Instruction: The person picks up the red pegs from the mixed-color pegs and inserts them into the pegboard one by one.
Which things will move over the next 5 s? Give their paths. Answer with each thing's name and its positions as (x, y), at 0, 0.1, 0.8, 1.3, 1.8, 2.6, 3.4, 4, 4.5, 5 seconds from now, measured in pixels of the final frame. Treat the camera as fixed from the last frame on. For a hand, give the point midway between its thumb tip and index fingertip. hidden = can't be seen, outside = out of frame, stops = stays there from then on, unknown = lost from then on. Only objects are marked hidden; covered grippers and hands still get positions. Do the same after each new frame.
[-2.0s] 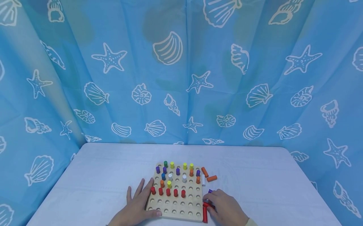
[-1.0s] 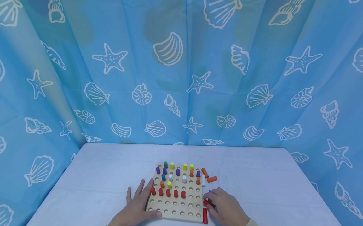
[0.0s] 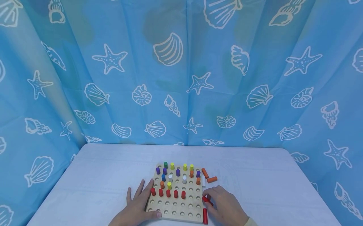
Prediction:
red wooden peg: (206, 200) (206, 199) (204, 197) (202, 195) (199, 194) (194, 195) (193, 195) stops
right hand: (204, 198) (204, 197) (203, 194) (201, 193) (199, 191) (195, 192) stops

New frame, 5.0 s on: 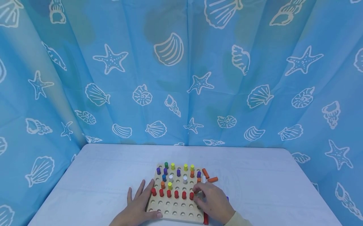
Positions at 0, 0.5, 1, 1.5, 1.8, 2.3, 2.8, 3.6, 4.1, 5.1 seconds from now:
right hand: (195, 193) (198, 193) (203, 196) (205, 199) (205, 201) (205, 207) (205, 210) (205, 211) (206, 210) (207, 208)

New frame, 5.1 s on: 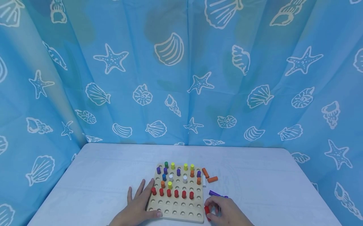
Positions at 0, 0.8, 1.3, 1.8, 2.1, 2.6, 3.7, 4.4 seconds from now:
red wooden peg: (208, 212) (207, 208) (207, 205) (206, 202) (205, 200) (202, 197) (200, 196) (199, 197)
right hand: (207, 207) (206, 203) (206, 201) (205, 198) (205, 196) (202, 192) stops

